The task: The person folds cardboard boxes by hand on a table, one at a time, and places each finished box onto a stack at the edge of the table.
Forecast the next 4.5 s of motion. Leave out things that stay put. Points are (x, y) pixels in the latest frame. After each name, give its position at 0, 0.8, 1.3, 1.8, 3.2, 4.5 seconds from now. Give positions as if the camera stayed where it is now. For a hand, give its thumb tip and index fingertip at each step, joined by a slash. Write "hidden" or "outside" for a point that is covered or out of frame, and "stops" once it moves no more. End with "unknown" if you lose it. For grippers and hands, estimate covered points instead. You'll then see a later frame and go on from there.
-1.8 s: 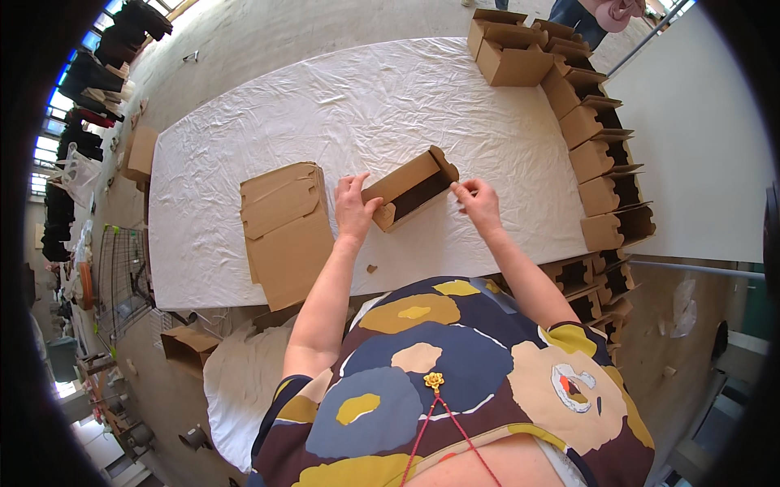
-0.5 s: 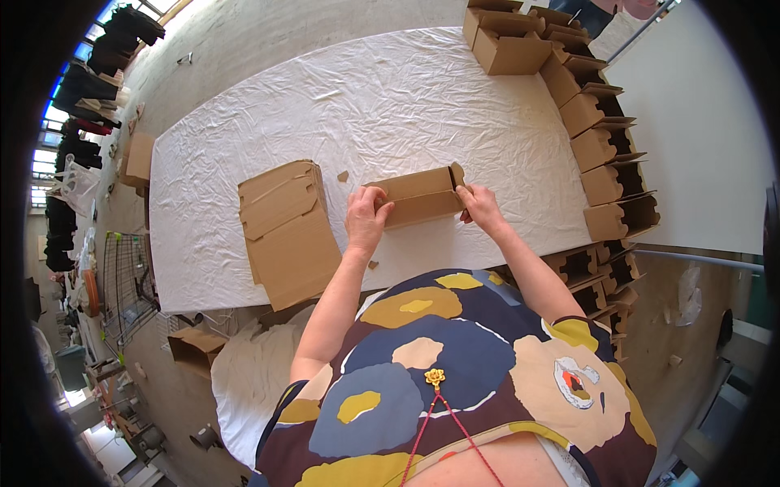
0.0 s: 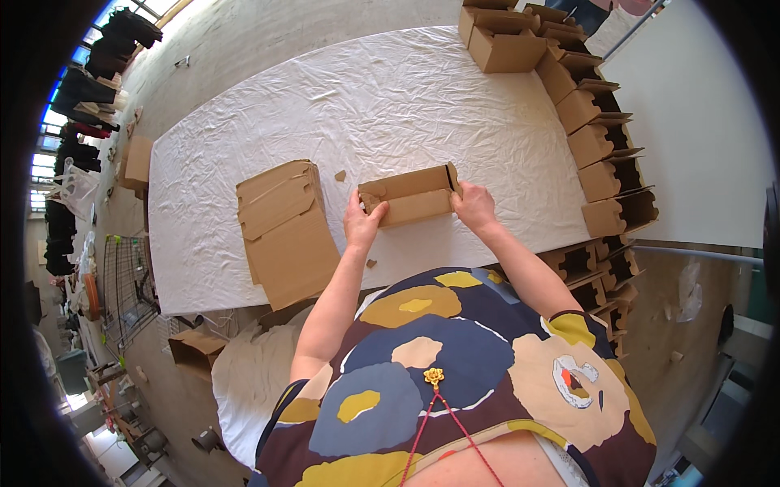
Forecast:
brown cardboard box: (408, 196) (396, 210) (397, 205) (399, 206) (400, 213) (399, 206)
left hand: (384, 204)/(361, 186) (379, 191)/(338, 171) (356, 216)/(335, 206) (377, 199)/(370, 179) (368, 216)/(363, 192) (386, 229)/(369, 184)
right hand: (452, 194)/(458, 192) (435, 241)/(443, 230) (450, 201)/(456, 189) (438, 210)/(445, 200) (436, 218)/(452, 218) (432, 211)/(433, 213)

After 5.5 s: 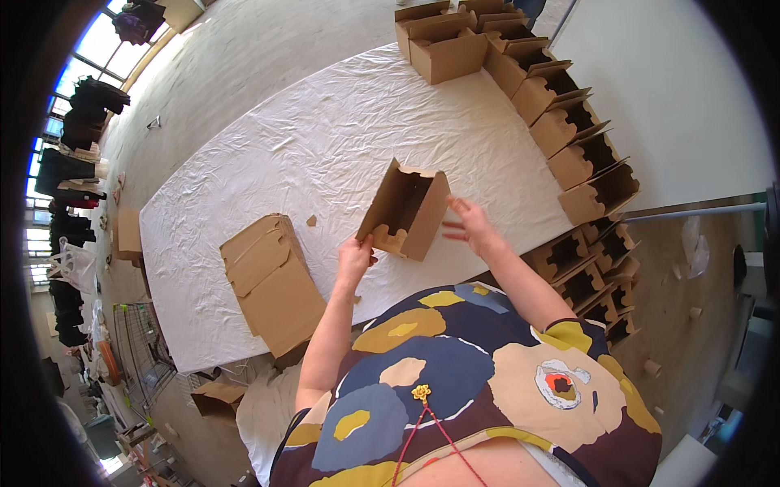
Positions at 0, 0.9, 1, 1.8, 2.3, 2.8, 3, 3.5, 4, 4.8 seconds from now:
brown cardboard box: (405, 211) (484, 80) (481, 76) (473, 72) stops
brown cardboard box: (272, 282) (272, 282) (272, 282) (272, 282) (278, 283) (287, 286) (296, 281) (340, 256) (350, 237) (374, 242)
left hand: (371, 236)/(373, 232) (363, 294)/(348, 280) (360, 305)/(345, 293) (277, 316)/(259, 319) (278, 311)/(256, 312) (281, 299)/(255, 299) (276, 296)/(256, 301) (311, 257)/(300, 242) (331, 205)/(324, 205) (347, 253)/(343, 236)
right hand: (449, 197)/(449, 198) (492, 86)/(487, 94) (490, 77)/(487, 88) (487, 214)/(484, 216) (408, 250)/(406, 248) (354, 282)/(356, 261) (352, 287)/(349, 266) (389, 263)/(389, 247) (351, 260)/(358, 236) (395, 213)/(398, 209)

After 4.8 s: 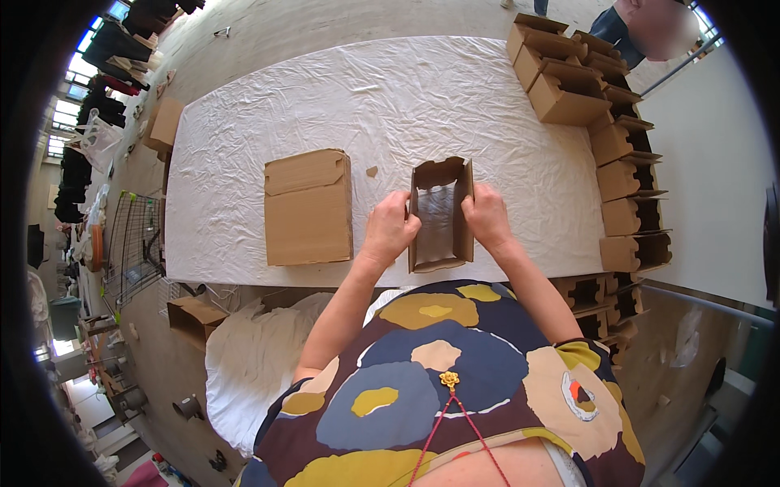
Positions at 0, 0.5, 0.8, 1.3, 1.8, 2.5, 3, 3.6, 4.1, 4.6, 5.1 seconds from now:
brown cardboard box: (440, 214) (435, 200) (431, 202) (431, 197) (429, 196) (435, 183) (439, 189) (441, 188) (441, 190) (448, 183) (426, 196)
left hand: (410, 215)/(409, 197) (410, 187)/(403, 154) (421, 225)/(423, 224) (425, 252)/(443, 244) (431, 224)/(434, 219) (418, 238)/(429, 222) (415, 229)/(416, 223) (439, 228)/(438, 209) (436, 207)/(434, 192) (432, 231)/(433, 208) (402, 222)/(421, 211)
right hand: (468, 194)/(470, 191) (460, 189)/(463, 191) (458, 185)/(460, 186) (458, 185)/(460, 187) (456, 186)/(458, 187) (467, 190)/(479, 178) (488, 179)/(487, 190) (489, 181)/(489, 190) (491, 184)/(489, 195) (496, 188)/(492, 184) (472, 206)/(487, 190)

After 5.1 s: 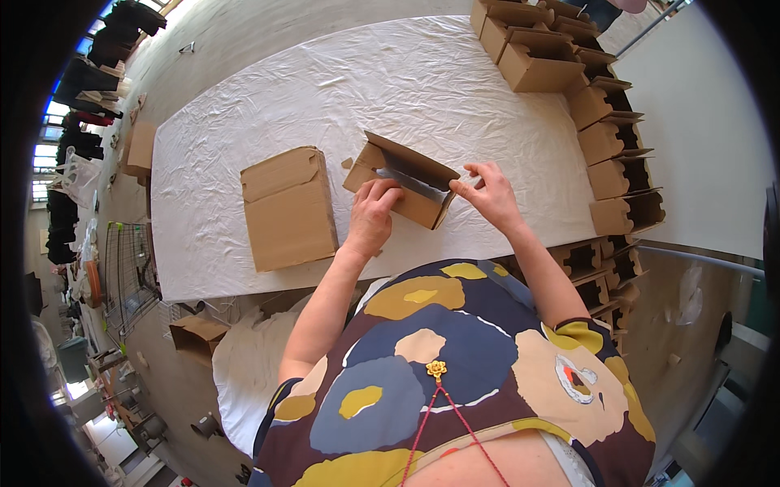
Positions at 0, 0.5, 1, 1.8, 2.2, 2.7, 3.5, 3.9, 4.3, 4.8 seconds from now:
brown cardboard box: (403, 180) (402, 176) (398, 179) (410, 180) (413, 180) (433, 187) (429, 194) (425, 188) stops
left hand: (382, 210)/(400, 196) (434, 227)/(422, 210) (416, 219)/(415, 209) (407, 211)/(380, 168) (394, 199)/(389, 163) (406, 195)/(418, 164) (400, 218)/(401, 207) (397, 232)/(398, 220) (392, 214)/(386, 200) (392, 209)/(358, 176)
right hand: (451, 184)/(466, 167) (453, 186)/(455, 194) (449, 204)/(447, 197) (435, 198)/(438, 174) (431, 187)/(435, 177) (475, 181)/(471, 175) (469, 211)/(467, 203) (465, 203)/(466, 198) (458, 189)/(464, 179) (454, 187)/(472, 169)

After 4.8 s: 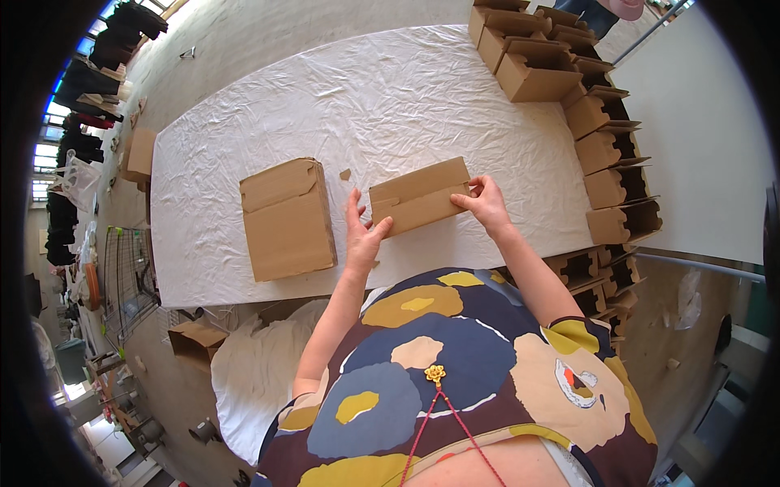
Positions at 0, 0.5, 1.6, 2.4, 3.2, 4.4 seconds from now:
brown cardboard box: (420, 197) (407, 196) (406, 199) (415, 219) (422, 203) (420, 201)
left hand: (389, 221)/(356, 188) (374, 196)/(351, 174) (388, 201)/(359, 174) (408, 226)/(406, 228) (431, 230)/(424, 227) (424, 205)/(417, 205)
right hand: (451, 199)/(468, 180) (440, 172)/(442, 149) (438, 179)/(453, 153) (448, 220)/(442, 217) (454, 221)/(454, 212) (462, 199)/(460, 197)

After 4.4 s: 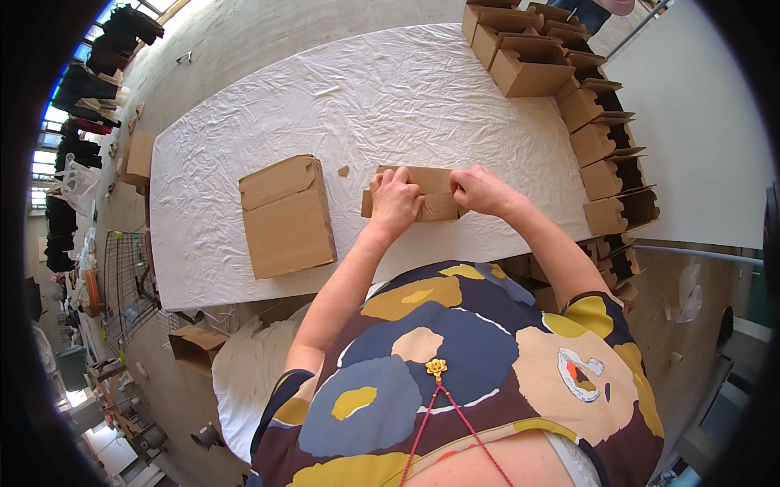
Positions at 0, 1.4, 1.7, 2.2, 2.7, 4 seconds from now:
brown cardboard box: (417, 195) (413, 195) (414, 191) (412, 194) (411, 195) (422, 225)
left hand: (421, 198)/(414, 199) (431, 226)/(445, 201) (430, 219)/(433, 200) (376, 180)/(363, 165) (390, 190)/(364, 162) (359, 199)/(372, 188)
right hand: (459, 191)/(457, 189) (453, 192)/(454, 190) (469, 168)/(465, 164) (435, 189)/(457, 158) (439, 177)/(456, 151) (473, 183)/(459, 182)

